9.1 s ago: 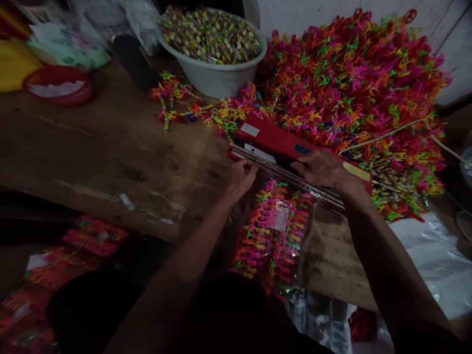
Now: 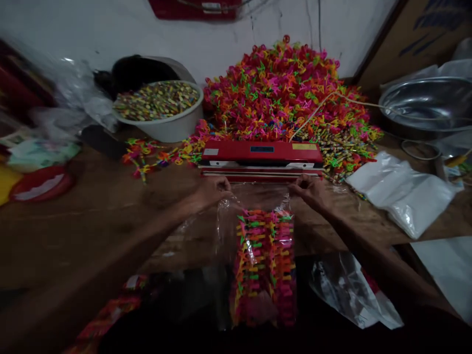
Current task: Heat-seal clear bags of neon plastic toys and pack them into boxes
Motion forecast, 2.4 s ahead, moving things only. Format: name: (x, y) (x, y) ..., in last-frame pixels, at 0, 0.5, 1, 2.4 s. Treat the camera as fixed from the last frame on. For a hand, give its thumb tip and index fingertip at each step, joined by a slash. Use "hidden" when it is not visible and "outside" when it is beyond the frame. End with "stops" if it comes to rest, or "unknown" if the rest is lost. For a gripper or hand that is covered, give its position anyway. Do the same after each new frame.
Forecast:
clear bag of neon toys: (262, 261) (264, 250) (264, 239) (264, 226)
left hand: (231, 192)/(228, 191) (217, 188)/(220, 201) unknown

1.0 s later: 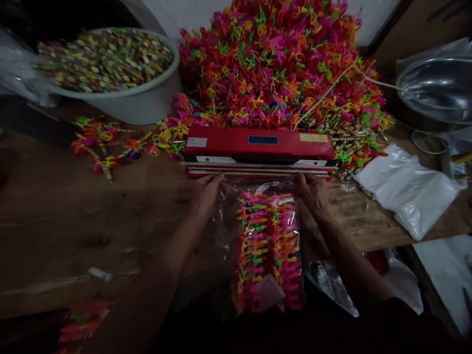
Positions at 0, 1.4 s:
clear bag of neon toys: (267, 248) (266, 234)
right hand: (298, 173)/(299, 188) (300, 170)/(303, 178)

